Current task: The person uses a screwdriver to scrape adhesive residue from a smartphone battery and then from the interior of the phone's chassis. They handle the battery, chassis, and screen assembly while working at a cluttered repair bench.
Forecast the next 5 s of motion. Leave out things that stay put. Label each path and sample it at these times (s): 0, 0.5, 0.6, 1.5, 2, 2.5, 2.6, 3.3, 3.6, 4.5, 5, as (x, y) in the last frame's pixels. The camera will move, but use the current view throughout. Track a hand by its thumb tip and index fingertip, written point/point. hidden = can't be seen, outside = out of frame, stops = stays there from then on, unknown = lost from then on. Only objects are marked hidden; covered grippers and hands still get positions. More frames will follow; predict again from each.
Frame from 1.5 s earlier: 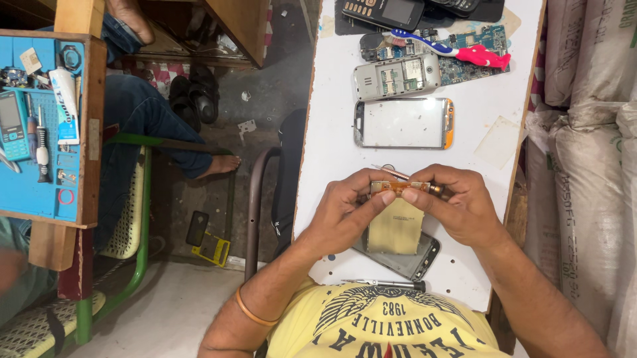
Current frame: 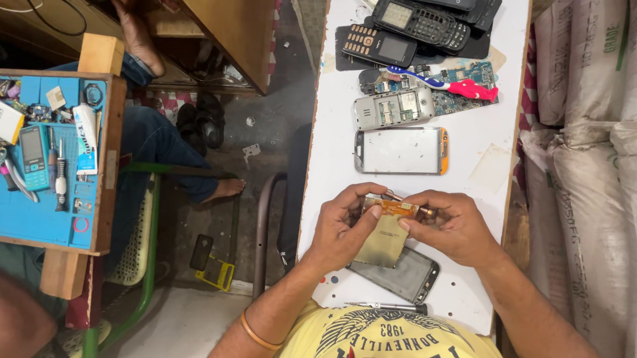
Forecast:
LCD panel with metal back and orange flex cable: (384, 233) (384, 242) (385, 244) (388, 243) (385, 242) (390, 237) (391, 238) (391, 238) (394, 237) (380, 219) (370, 206)
copper-colored precision screwdriver: (406, 202) (408, 208) (409, 209) (411, 205) (410, 202) (412, 199) (411, 204) (411, 204) (413, 203) (426, 185) (438, 181)
left hand: (377, 210)/(383, 193) (389, 213)/(390, 210) (389, 214)/(391, 211) (391, 217)/(394, 206) (385, 211)/(398, 203) (385, 211)/(388, 213) (388, 212)/(390, 214) (382, 206)/(381, 198) (388, 216)/(393, 208) (362, 194)/(364, 195) (344, 184)/(348, 182)
right hand: (407, 226)/(401, 209) (409, 219)/(399, 214) (409, 223)/(399, 216) (408, 213)/(404, 216) (413, 217)/(408, 216) (418, 214)/(411, 209) (408, 219)/(406, 215) (410, 220)/(408, 216) (412, 218)/(411, 216) (417, 203)/(416, 189) (434, 194)/(428, 182)

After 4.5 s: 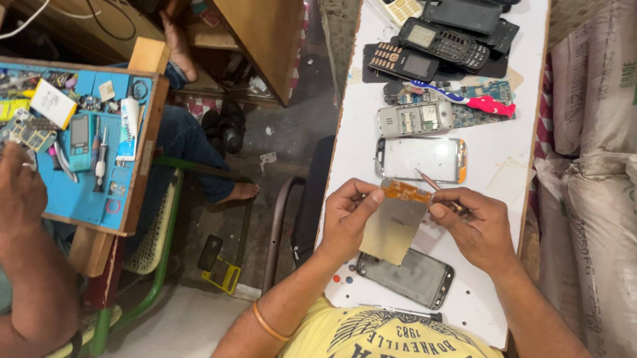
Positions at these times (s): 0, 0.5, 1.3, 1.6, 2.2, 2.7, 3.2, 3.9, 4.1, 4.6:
LCD panel with metal back and orange flex cable: (395, 221) (387, 208) (392, 208) (395, 209) (350, 199) (375, 197) (371, 216) (396, 239) (395, 239) (379, 210)
copper-colored precision screwdriver: (441, 191) (453, 186) (433, 200) (432, 198) (459, 181) (444, 185) (420, 201) (420, 212) (415, 209) hidden
left hand: (380, 196)/(381, 197) (364, 185)/(367, 184) (369, 189)/(372, 186) (371, 191)/(375, 186) (323, 173)/(336, 174) (357, 182)/(361, 174) (371, 193)/(371, 192) (392, 218)/(402, 208) (391, 215)/(403, 207) (363, 193)/(372, 180)
right hand: (432, 207)/(431, 195) (449, 198)/(443, 187) (419, 210)/(423, 199) (420, 211)/(423, 200) (446, 193)/(448, 188) (434, 201)/(436, 192) (409, 220)/(413, 209) (417, 223)/(412, 220) (420, 220)/(412, 215) (465, 289)/(461, 276)

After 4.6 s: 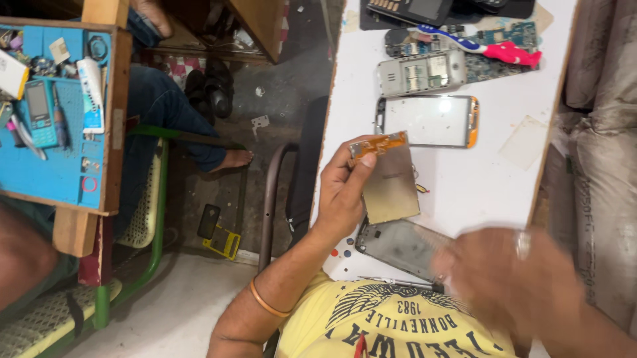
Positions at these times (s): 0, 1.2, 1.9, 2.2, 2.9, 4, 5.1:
LCD panel with metal back and orange flex cable: (386, 178) (383, 167) (347, 178) (336, 184) (345, 188) (339, 185) (340, 184)
copper-colored precision screwdriver: hidden (466, 219) (443, 204) (426, 180) (492, 136) (488, 195) (478, 196)
touchscreen glass with black border and orange end: (427, 121) (427, 121) (427, 121) (427, 121) (428, 123) (425, 171) (423, 168)
gray smartphone chassis: (403, 248) (403, 248) (403, 248) (403, 248) (403, 248) (403, 248) (420, 245)
small round silver motor: (409, 162) (409, 162) (409, 162) (409, 162) (409, 162) (407, 133) (399, 114)
small yellow home button: (421, 188) (421, 188) (421, 188) (421, 175) (420, 138) stops
left hand: (369, 160)/(378, 144) (359, 152)/(368, 136) (321, 150)/(334, 141) (312, 163)/(322, 150) (322, 166)/(333, 156) (309, 162)/(322, 150) (311, 161)/(322, 151)
right hand: (475, 258)/(471, 244) (484, 231)/(476, 222) (427, 204)/(428, 183) (424, 181)/(427, 173) (457, 158)/(472, 98) (452, 207)/(464, 171) (450, 215)/(457, 176)

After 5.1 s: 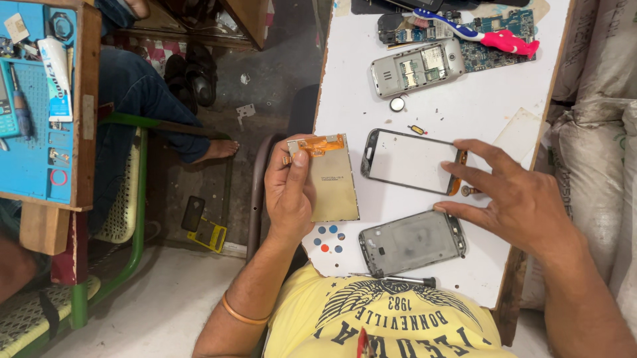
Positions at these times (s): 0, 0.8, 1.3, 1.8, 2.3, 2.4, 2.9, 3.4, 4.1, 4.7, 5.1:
LCD panel with metal back and orange flex cable: (328, 179) (331, 165) (296, 176) (319, 172) (328, 179) (333, 182) (360, 190) (341, 142) stops
copper-colored precision screwdriver: (470, 190) (467, 190) (471, 196) (480, 191) (474, 189) (472, 194) (430, 243) (438, 224) (452, 192) (452, 196) (428, 190)
touchscreen glass with black border and orange end: (414, 162) (412, 175) stops
gray smartphone chassis: (412, 243) (401, 243) (401, 243) (401, 243) (401, 243) (401, 243) (401, 246) (445, 253) (348, 182) (354, 194) (356, 201)
left hand: (298, 156)/(309, 144) (298, 153)/(312, 129) (242, 136)/(315, 115) (274, 129)/(324, 107) (292, 135)/(327, 109) (301, 136)/(332, 111) (360, 147)/(374, 125) (369, 147)/(367, 106) (303, 156)/(348, 117) (320, 154)/(372, 134) (330, 164)/(384, 141)
right hand: (441, 210)/(449, 169) (433, 207)/(445, 158) (437, 186)/(454, 161) (449, 181)/(461, 167) (446, 180)/(457, 171) (441, 188)/(454, 178) (412, 275)/(415, 214) (455, 278)/(472, 221) (442, 198)/(428, 187) (446, 204)/(443, 181) (417, 196)/(416, 176)

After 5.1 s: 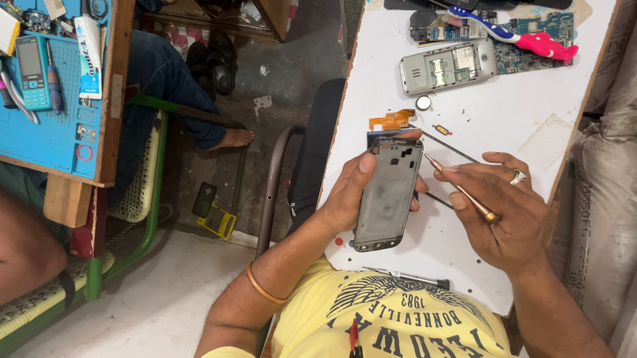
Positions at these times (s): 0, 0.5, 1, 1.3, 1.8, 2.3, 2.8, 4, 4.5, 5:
copper-colored precision screwdriver: (461, 188) (452, 218) (444, 242) (429, 249) (411, 263) (406, 268) (436, 200) (456, 195) (454, 194) (473, 185)
gray smartphone chassis: (387, 194) (390, 187) (382, 177) (378, 176) (381, 178) (401, 201) (403, 205) (407, 202) (403, 197) (398, 189)
left hand: (365, 155)/(416, 137) (364, 156)/(403, 127) (346, 156)/(397, 126) (340, 164)/(387, 122) (340, 169)/(394, 124) (367, 156)/(426, 147) (375, 160)/(430, 152) (374, 160)/(430, 142) (365, 155)/(420, 135) (355, 150)/(409, 126)
right hand: (448, 194)/(449, 173) (443, 221)/(437, 209) (434, 242)/(427, 231) (419, 249)/(412, 235) (403, 266)/(393, 248) (398, 281)/(384, 260) (422, 208)/(420, 188) (441, 199)/(446, 183) (442, 200)/(445, 180) (465, 184)/(466, 169)

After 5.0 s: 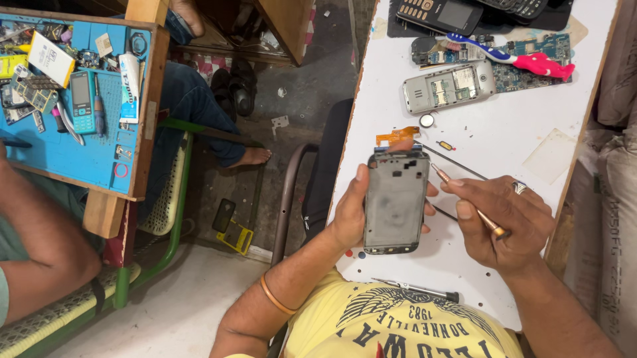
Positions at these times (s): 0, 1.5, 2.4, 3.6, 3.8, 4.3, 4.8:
copper-colored precision screwdriver: (467, 199) (442, 251) (443, 252) (457, 276) (484, 249) (486, 233) (501, 229)
gray smartphone chassis: (396, 202) (386, 192) (399, 190) (449, 215) (443, 231) (444, 229) (432, 217)
left hand: (355, 165)/(408, 143) (352, 168)/(405, 156) (359, 174)/(420, 156) (415, 169)/(473, 182) (422, 185)/(464, 205) (419, 183)/(469, 211) (402, 168)/(464, 185)
right hand: (459, 198)/(459, 184) (435, 248)/(429, 238) (437, 250)/(429, 241) (443, 280)/(434, 261) (473, 249)/(461, 232) (469, 237)/(474, 219) (489, 225)/(493, 214)

